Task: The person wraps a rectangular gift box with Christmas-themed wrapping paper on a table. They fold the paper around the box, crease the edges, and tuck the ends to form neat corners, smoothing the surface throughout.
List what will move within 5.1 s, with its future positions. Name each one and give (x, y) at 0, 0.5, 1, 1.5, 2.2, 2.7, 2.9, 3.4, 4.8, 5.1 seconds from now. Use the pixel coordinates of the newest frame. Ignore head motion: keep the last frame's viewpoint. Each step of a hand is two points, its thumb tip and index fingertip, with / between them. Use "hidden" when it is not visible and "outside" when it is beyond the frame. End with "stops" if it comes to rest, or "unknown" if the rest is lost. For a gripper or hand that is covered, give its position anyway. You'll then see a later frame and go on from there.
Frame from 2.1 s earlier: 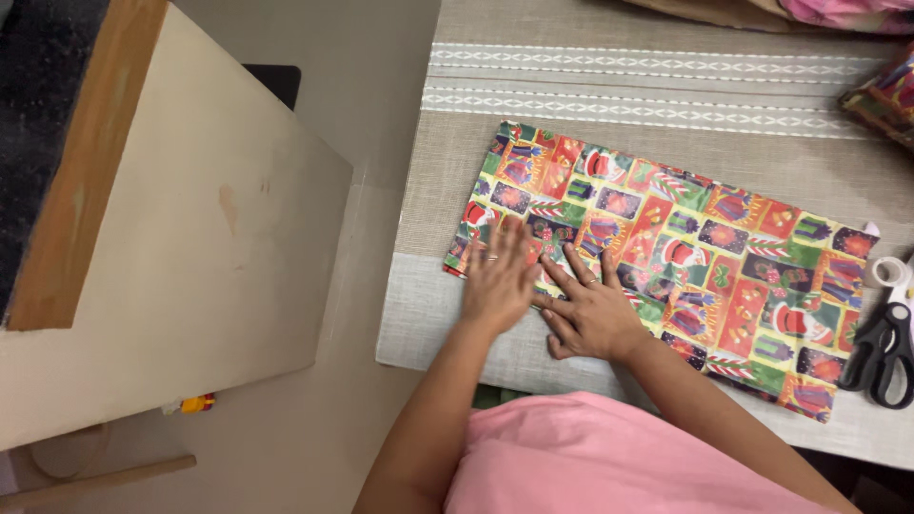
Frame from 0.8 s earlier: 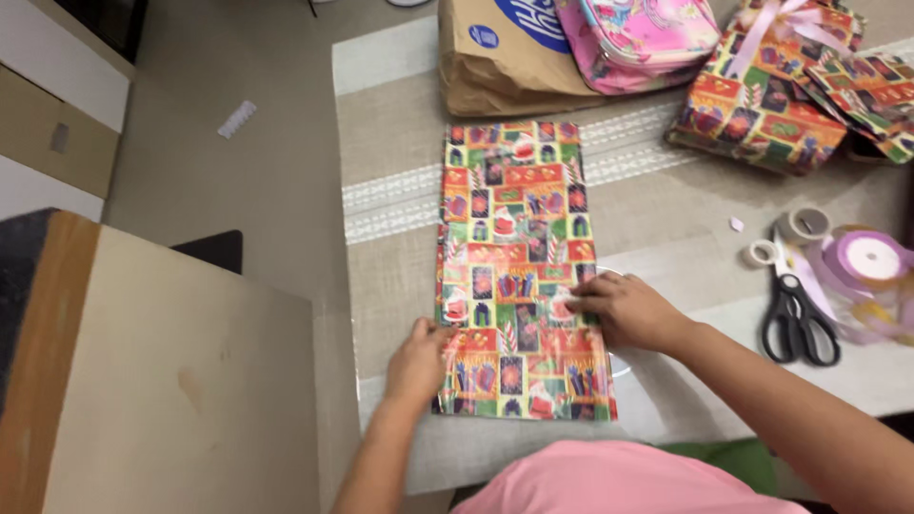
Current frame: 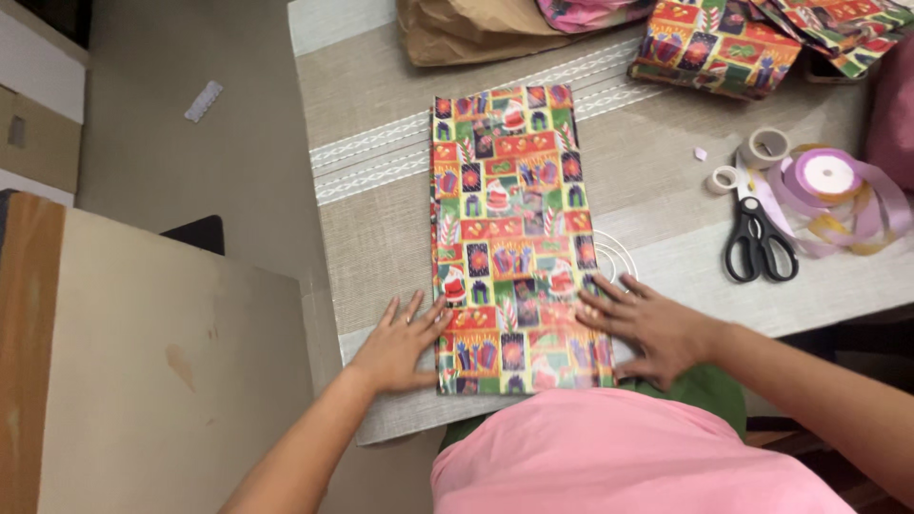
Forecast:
folded Christmas wrapping paper: (516, 238) (521, 232) (542, 205) (533, 189) (528, 174) (534, 170) (532, 175) (537, 179) (499, 172) (497, 176)
left hand: (444, 377)/(451, 306) (449, 399)/(460, 309) (472, 327)/(501, 290) (472, 320)/(500, 292) (480, 240)/(465, 246) (499, 261)/(452, 225) (492, 261)/(458, 226) (491, 261)/(454, 229) (504, 260)/(478, 219) (455, 249)/(419, 218)
right hand: (616, 370)/(574, 308) (628, 348)/(598, 333) (668, 303)/(626, 272) (637, 308)/(604, 271) (611, 226)/(627, 220) (621, 224)/(634, 208) (620, 228)/(636, 206) (619, 238)/(641, 204) (585, 208)/(589, 178) (594, 223)/(595, 217)

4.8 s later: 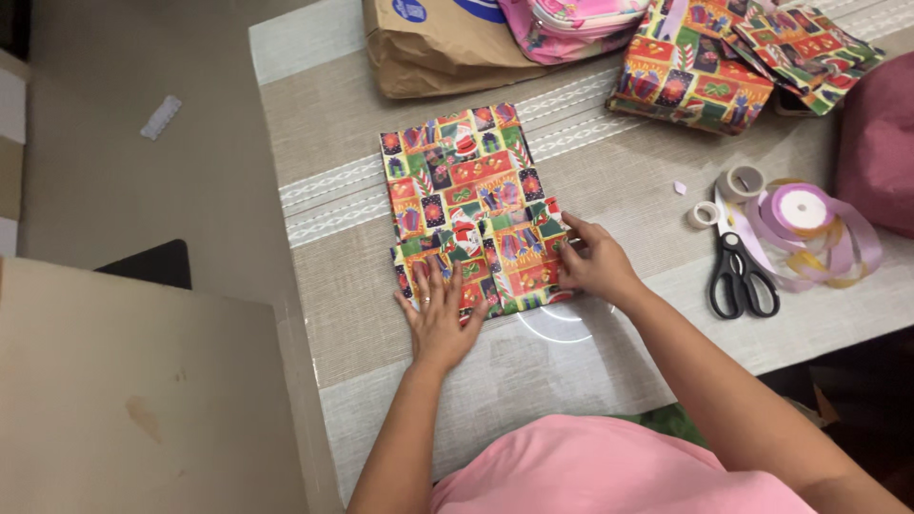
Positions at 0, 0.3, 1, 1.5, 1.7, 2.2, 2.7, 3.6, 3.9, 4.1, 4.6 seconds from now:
folded Christmas wrapping paper: (476, 214) (474, 219) (467, 225) (467, 229) (466, 225) (469, 227) (469, 226) (481, 232) stops
left hand: (484, 303)/(456, 262) (433, 296)/(395, 266) (428, 353)/(404, 335) (420, 332)/(417, 347) (424, 333)/(419, 342) (436, 362)/(420, 343) (428, 329)/(414, 339) (414, 342)/(431, 327) (427, 340)/(440, 321) (434, 349)/(443, 318) (434, 344)/(444, 321)
right hand: (563, 249)/(565, 218) (572, 265)/(573, 258) (585, 313)/(574, 288) (595, 301)/(587, 262) (586, 297)/(577, 269) (532, 319)/(501, 287) (489, 342)/(486, 333) (506, 344)/(447, 335) (501, 338)/(472, 323) (507, 335)/(482, 320) (522, 350)/(477, 335)

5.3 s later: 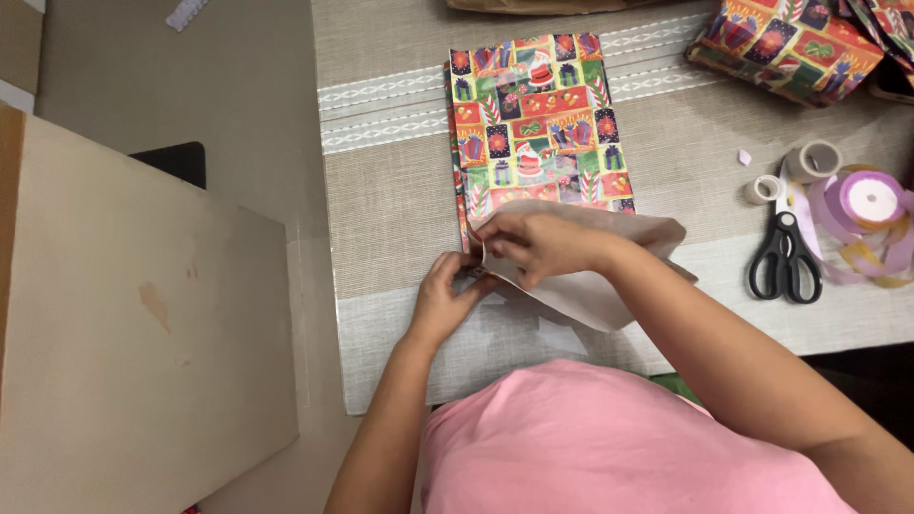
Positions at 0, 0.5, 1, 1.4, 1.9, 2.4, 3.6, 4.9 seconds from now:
folded Christmas wrapping paper: (541, 168) (544, 166) (546, 155) (550, 168) (552, 164) (554, 168) (571, 197) (575, 197)
left hand: (493, 285)/(476, 263) (494, 275)/(486, 254) (501, 278)/(489, 269) (489, 265)/(473, 270) (483, 235)/(459, 238) (482, 219)/(465, 207) (463, 286)/(455, 287) (481, 326)/(474, 319)
right hand: (502, 260)/(480, 240) (506, 245)/(495, 228) (549, 245)/(542, 218) (673, 181)/(694, 141) (625, 207)/(644, 184) (623, 213)/(636, 211) (687, 309)/(666, 281) (538, 338)/(527, 268)

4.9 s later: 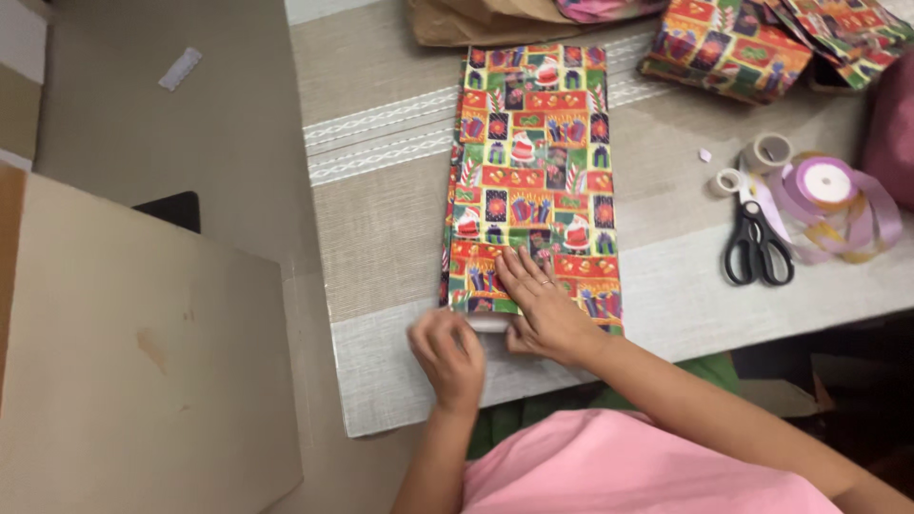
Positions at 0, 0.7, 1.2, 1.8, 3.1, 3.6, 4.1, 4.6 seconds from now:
left hand: (457, 317)/(449, 310) (507, 263)/(483, 230) (497, 258)/(477, 232) (482, 304)/(467, 285) (568, 283)/(587, 273) (382, 149)/(376, 131) (375, 236)/(373, 192) (370, 245)/(358, 220)
right hand: (514, 327)/(496, 259) (521, 346)/(488, 282) (509, 214)/(502, 171) (508, 214)/(494, 177) (523, 181)/(510, 165) (556, 241)/(532, 213) (560, 224)/(551, 201) (553, 236)/(548, 200)

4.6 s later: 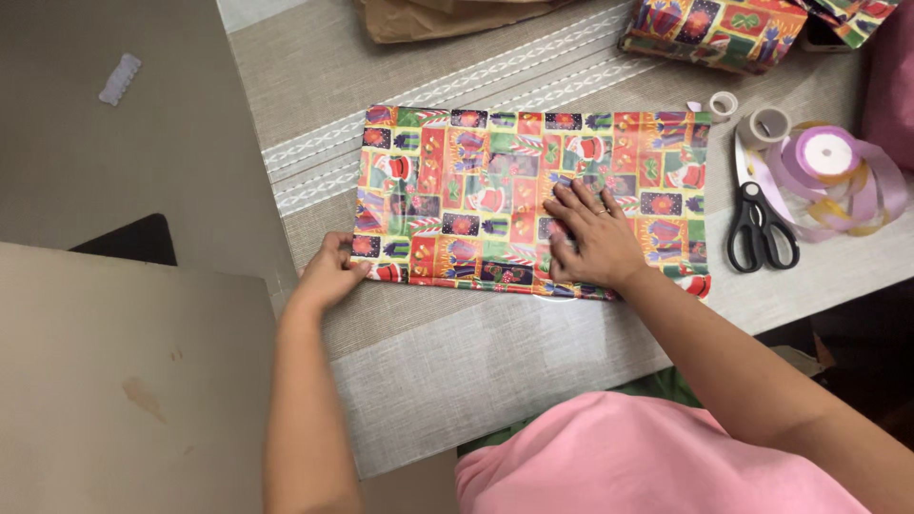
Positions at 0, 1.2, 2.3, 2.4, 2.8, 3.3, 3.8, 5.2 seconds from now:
folded Christmas wrapping paper: (531, 203) (534, 223) (552, 249) (554, 249) (529, 244) (519, 239) (526, 231) (546, 232)
left hand: (365, 268)/(349, 242) (485, 253)/(470, 235) (529, 218)/(530, 206) (530, 219)/(530, 207) (505, 205)/(506, 194) (586, 236)/(588, 209) (592, 242)/(590, 216) (601, 216)/(578, 179)
right hand: (558, 243)/(550, 205) (584, 278)/(577, 231) (558, 174)/(552, 143) (557, 172)/(550, 145) (716, 200)/(727, 184) (648, 248)/(646, 223) (650, 244)/(627, 220) (589, 183)/(610, 125)

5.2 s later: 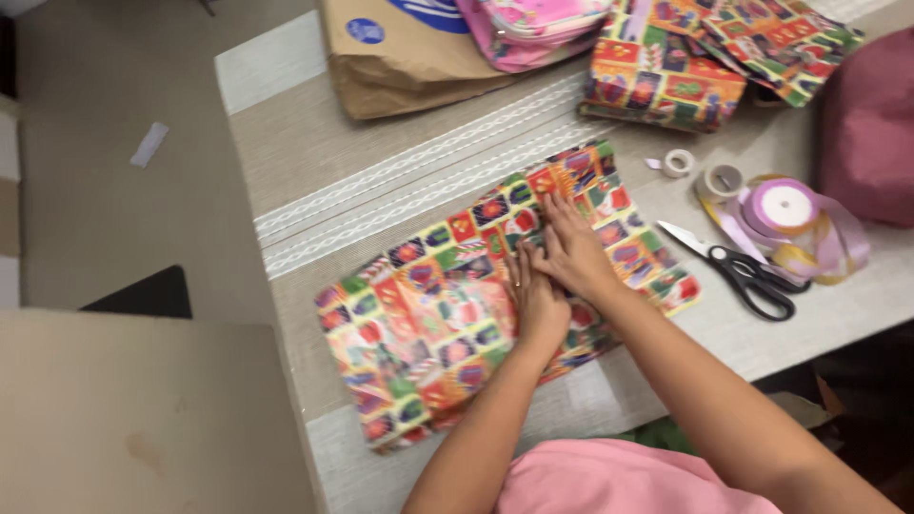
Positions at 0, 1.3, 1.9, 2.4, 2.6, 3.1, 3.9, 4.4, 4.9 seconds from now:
folded Christmas wrapping paper: (503, 293) (513, 302) (505, 305) (500, 299) (505, 299) (484, 293) (478, 296) (494, 282) (475, 281)
left hand: (555, 275)/(531, 242) (454, 316)/(470, 312) (432, 302)/(442, 291) (390, 326)/(391, 307) (358, 369)/(364, 350) (454, 258)/(436, 226) (349, 283)/(315, 270) (432, 238)/(411, 215) (333, 260)/(287, 258)
right hand: (539, 247)/(554, 193) (519, 243)/(516, 200) (518, 245)/(513, 204) (519, 248)/(516, 205) (520, 251)/(517, 205) (492, 256)/(499, 210) (536, 180)/(561, 132) (472, 235)/(460, 189) (525, 174)/(545, 133)

